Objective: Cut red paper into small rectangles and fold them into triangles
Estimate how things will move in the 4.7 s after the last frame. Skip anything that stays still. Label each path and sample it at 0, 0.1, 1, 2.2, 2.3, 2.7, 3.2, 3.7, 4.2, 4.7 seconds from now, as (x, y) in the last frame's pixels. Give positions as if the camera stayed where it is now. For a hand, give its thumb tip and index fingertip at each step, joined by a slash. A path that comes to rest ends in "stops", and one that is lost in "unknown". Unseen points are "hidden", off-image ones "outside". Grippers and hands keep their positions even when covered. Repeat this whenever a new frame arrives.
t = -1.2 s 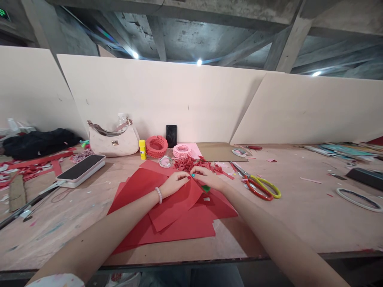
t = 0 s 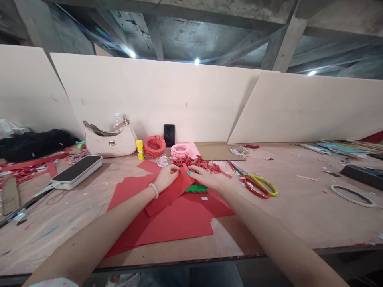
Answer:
long red paper strip: (169, 194) (170, 194) (171, 192) (163, 194) (163, 194) (162, 194) (158, 199) stops
left hand: (179, 171)/(181, 171) (180, 169)/(181, 172) (177, 169)/(179, 172) (170, 173)/(175, 173) (170, 173)/(175, 173) (172, 175)/(180, 172) (173, 181)/(184, 176) stops
right hand: (189, 174)/(187, 175) (187, 177)/(186, 176) (189, 181)/(189, 177) (206, 187)/(207, 183) (206, 188)/(205, 184) (204, 190)/(205, 187) (204, 189)/(206, 184) (201, 186)/(188, 184) stops

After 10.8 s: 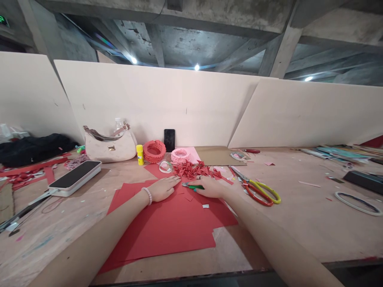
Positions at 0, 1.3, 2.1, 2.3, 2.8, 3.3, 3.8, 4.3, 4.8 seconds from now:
green utility knife: (194, 187) (193, 186) (195, 183) (195, 183) (210, 184) stops
long red paper strip: (159, 203) (159, 204) (157, 203) (145, 190) stops
small red paper rectangle: hidden hidden hidden (174, 180) (184, 173) (188, 177) (186, 175) (189, 181) (185, 187)
left hand: (173, 189)/(181, 179) (178, 190)/(181, 177) (177, 189)/(181, 178) (174, 183)/(178, 177) (182, 177)/(183, 165) (182, 176)/(182, 174) (187, 182)/(187, 181) (187, 181)/(185, 189) (182, 181)/(180, 186)
right hand: (196, 188)/(186, 184) (194, 185)/(185, 182) (199, 184)/(189, 180) (198, 184)/(187, 179) (188, 180)/(187, 162) (198, 181)/(189, 176) (193, 173)/(193, 174) (188, 175)/(188, 170) (183, 178)/(183, 174)

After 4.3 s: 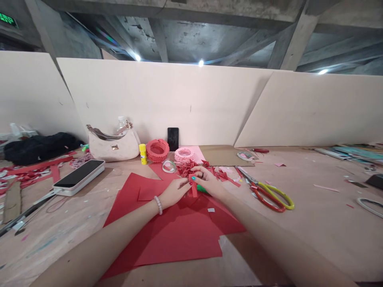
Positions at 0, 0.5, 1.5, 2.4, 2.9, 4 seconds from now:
small red paper rectangle: (193, 184) (189, 190) (191, 192) (193, 192) (191, 189) (188, 190)
left hand: (192, 183)/(189, 192) (186, 183)/(184, 189) (187, 185)/(187, 190) (185, 188)/(184, 192) (183, 185)/(182, 188) (179, 177)/(176, 186)
right hand: (193, 177)/(192, 172) (187, 180)/(187, 176) (188, 180)/(189, 185) (189, 179)/(187, 184) (188, 181)/(186, 183) (198, 186)/(198, 188)

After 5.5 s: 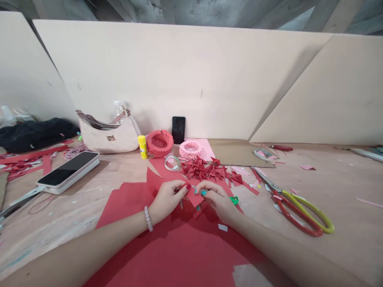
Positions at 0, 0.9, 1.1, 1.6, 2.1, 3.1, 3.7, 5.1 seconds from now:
small red paper rectangle: (156, 181) (162, 188) (165, 182) (164, 186) (165, 188) stops
left hand: (190, 186)/(187, 196) (189, 190)/(197, 194) (192, 192)/(197, 193) (192, 193)/(194, 191) (192, 190)/(198, 197) (193, 192)/(201, 197) (194, 193)/(201, 197) (192, 197)/(195, 208)

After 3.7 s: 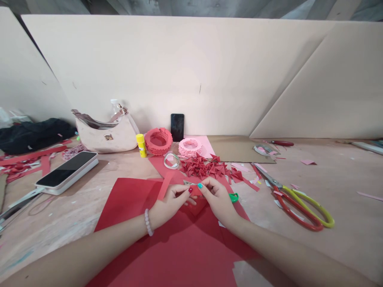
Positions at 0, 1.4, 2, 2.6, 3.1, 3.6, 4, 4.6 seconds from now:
small red paper rectangle: (196, 192) (195, 200) (196, 198) (193, 198) (194, 197) (193, 200) (195, 195) (191, 202)
small red paper rectangle: (165, 186) (166, 187) (167, 186) (166, 183) (165, 182) (176, 178) (174, 177) (174, 174)
left hand: (193, 191)/(200, 195) (191, 195)/(195, 206) (190, 194)/(194, 200) (189, 189)/(189, 200) (191, 190)/(192, 198) (190, 199)/(194, 198) (191, 194)/(193, 194) (191, 194)/(193, 198)
right hand: (199, 184)/(201, 190) (199, 193)/(198, 195) (199, 190)/(199, 194) (198, 188)/(197, 193) (197, 187)/(196, 189) (195, 192)/(192, 191) (193, 199)/(190, 190) (199, 193)/(194, 192)

